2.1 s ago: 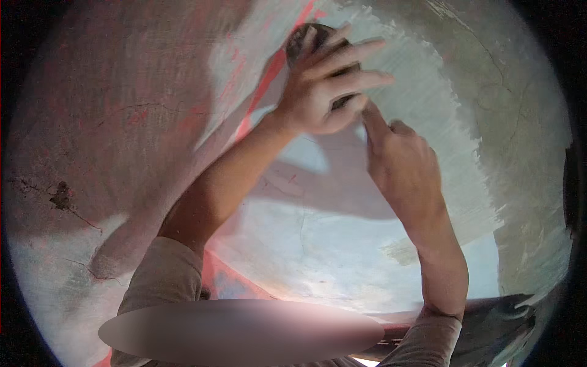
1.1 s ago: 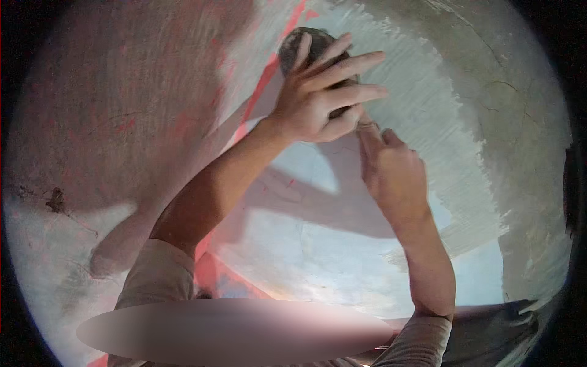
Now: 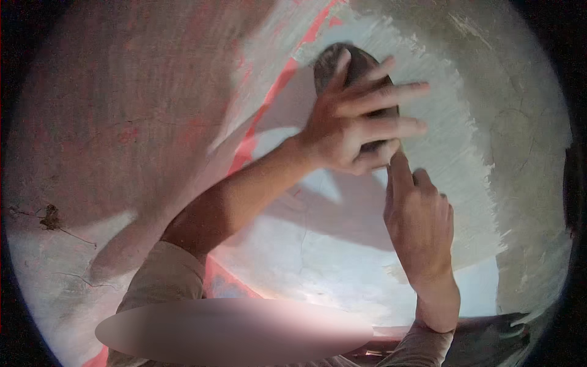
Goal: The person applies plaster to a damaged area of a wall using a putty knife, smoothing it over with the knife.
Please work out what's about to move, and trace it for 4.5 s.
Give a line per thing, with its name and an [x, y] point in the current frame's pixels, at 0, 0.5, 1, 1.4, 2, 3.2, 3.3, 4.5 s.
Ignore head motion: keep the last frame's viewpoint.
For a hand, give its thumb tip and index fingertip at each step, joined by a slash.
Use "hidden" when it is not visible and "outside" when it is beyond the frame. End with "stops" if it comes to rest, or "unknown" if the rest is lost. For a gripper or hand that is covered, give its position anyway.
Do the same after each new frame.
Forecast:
oval metal plastering trowel: [358, 99] [359, 94] [349, 81] [341, 78] [347, 78] [353, 88] [354, 90] [364, 90]
left hand: [386, 140]/[415, 134] [389, 131]/[419, 125] [379, 112]/[413, 107] [378, 105]/[407, 102] [378, 111]/[408, 107] [381, 119]/[413, 114] [386, 126]/[417, 120] [387, 120]/[418, 122]
right hand: [398, 182]/[400, 151] [401, 175]/[403, 143] [396, 158]/[395, 126] [387, 147]/[389, 115] [389, 149]/[389, 118] [395, 159]/[394, 129] [399, 164]/[399, 133] [404, 183]/[401, 148]

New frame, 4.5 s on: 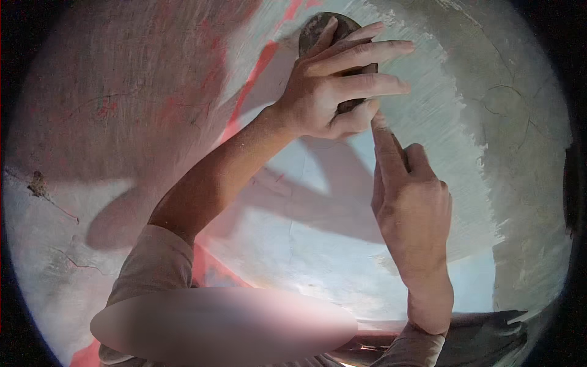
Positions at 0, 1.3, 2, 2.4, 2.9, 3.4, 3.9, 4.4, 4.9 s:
oval metal plastering trowel: [340, 66] [344, 63] [338, 69] [329, 60] [319, 68] [345, 91] [371, 93] [371, 84] [365, 79]
left hand: [367, 96]/[400, 96] [375, 94]/[401, 91] [370, 78]/[387, 72] [360, 87]/[384, 82] [346, 92]/[376, 83] [367, 120]/[398, 117] [395, 129]/[430, 129] [404, 117]/[428, 113] [393, 108]/[419, 105]
right hand: [389, 163]/[383, 125] [394, 150]/[387, 113] [384, 140]/[376, 104] [380, 140]/[374, 103] [371, 148]/[366, 113] [386, 169]/[381, 132] [411, 181]/[410, 145] [413, 172]/[412, 137] [412, 164]/[408, 124]

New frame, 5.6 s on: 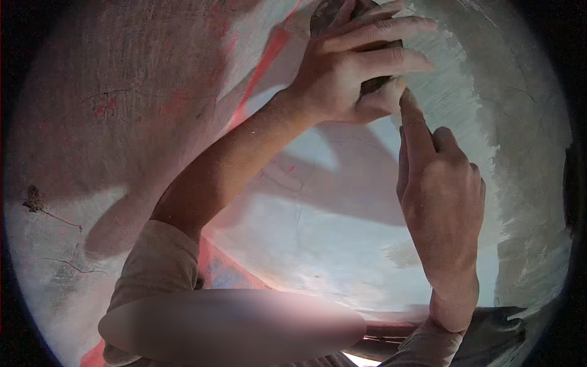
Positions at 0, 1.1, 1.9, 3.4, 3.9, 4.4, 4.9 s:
oval metal plastering trowel: [358, 46] [367, 57] [350, 48] [378, 50] [394, 60] [382, 50] [363, 34]
left hand: [401, 77]/[422, 69] [394, 83]/[418, 80] [382, 75]/[409, 72] [425, 91]/[442, 82] [431, 99]/[452, 92] [426, 84]/[435, 60] [420, 65]/[433, 52]
right hand: [415, 140]/[413, 99] [407, 136]/[406, 99] [400, 132]/[394, 91] [432, 139]/[433, 104] [442, 142]/[441, 105] [425, 128]/[426, 89] [420, 117]/[417, 81]

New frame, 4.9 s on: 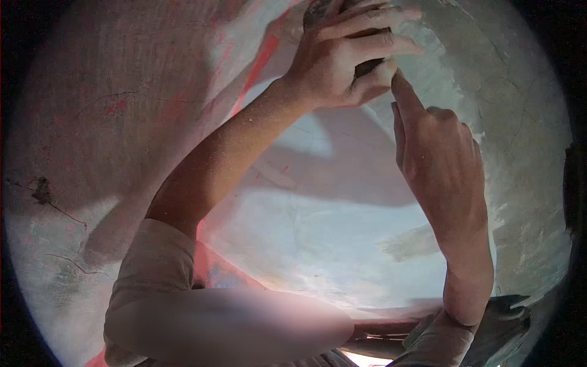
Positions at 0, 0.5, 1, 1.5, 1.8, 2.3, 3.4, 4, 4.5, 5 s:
oval metal plastering trowel: [349, 35] [339, 23] [332, 28] [389, 64] [362, 40] [387, 54] [337, 21] [334, 28] [397, 54] [381, 41]
left hand: [403, 61]/[416, 48] [385, 49]/[405, 37] [380, 49]/[401, 39] [424, 98]/[446, 96] [411, 71]/[424, 58] [427, 76]/[435, 63] [393, 47]/[406, 38] [371, 52]/[393, 42] [432, 89]/[452, 83] [431, 75]/[442, 58]
right hand: [407, 111]/[403, 77] [401, 101]/[398, 68] [386, 102]/[385, 74] [433, 141]/[433, 114] [416, 118]/[416, 85] [433, 122]/[432, 89] [399, 92]/[397, 63] [389, 102]/[384, 85] [441, 128]/[441, 100] [430, 116]/[431, 91]

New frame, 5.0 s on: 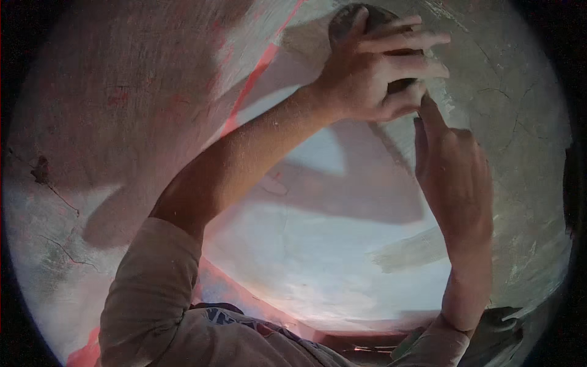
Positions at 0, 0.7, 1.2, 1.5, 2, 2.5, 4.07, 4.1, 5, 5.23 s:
oval metal plastering trowel: [378, 50] [391, 48] [395, 40] [396, 38] [375, 31] [365, 19] [368, 34] [369, 41] [348, 63] [333, 53]
left hand: [427, 85]/[438, 68] [432, 78]/[444, 61] [442, 77]/[457, 57] [448, 76]/[462, 53] [422, 76]/[446, 66] [422, 61]/[441, 54] [393, 60]/[418, 56] [397, 66]/[423, 62] [375, 90]/[403, 87] [363, 86]/[390, 82]
right hand: [425, 127]/[426, 101] [434, 114]/[434, 87] [442, 113]/[443, 88] [444, 109]/[445, 83] [426, 105]/[426, 82] [430, 90]/[429, 74] [418, 107]/[413, 80] [418, 108]/[413, 80] [389, 129]/[387, 103] [381, 127]/[374, 98]

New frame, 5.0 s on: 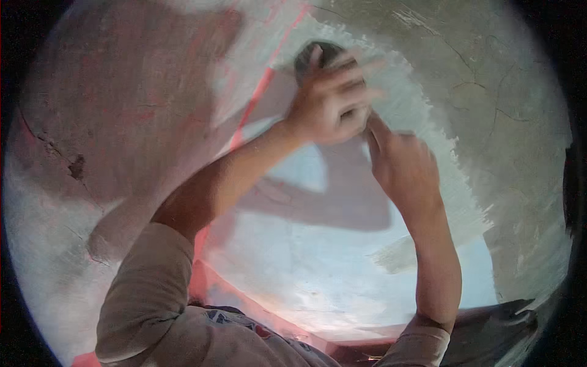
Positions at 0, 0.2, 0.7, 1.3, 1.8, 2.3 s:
oval metal plastering trowel: [331, 83] [318, 76] [343, 99] [406, 269] [395, 273] [392, 292]
left hand: [357, 106]/[380, 100] [346, 103]/[369, 97] [328, 109]/[341, 71] [342, 103]/[356, 65] [356, 82]/[358, 57] [351, 91]/[358, 73]
right hand: [372, 139]/[369, 116] [366, 139]/[359, 112] [379, 167]/[379, 145] [392, 310]/[385, 315] [386, 307]/[381, 308] [379, 317]/[379, 311]

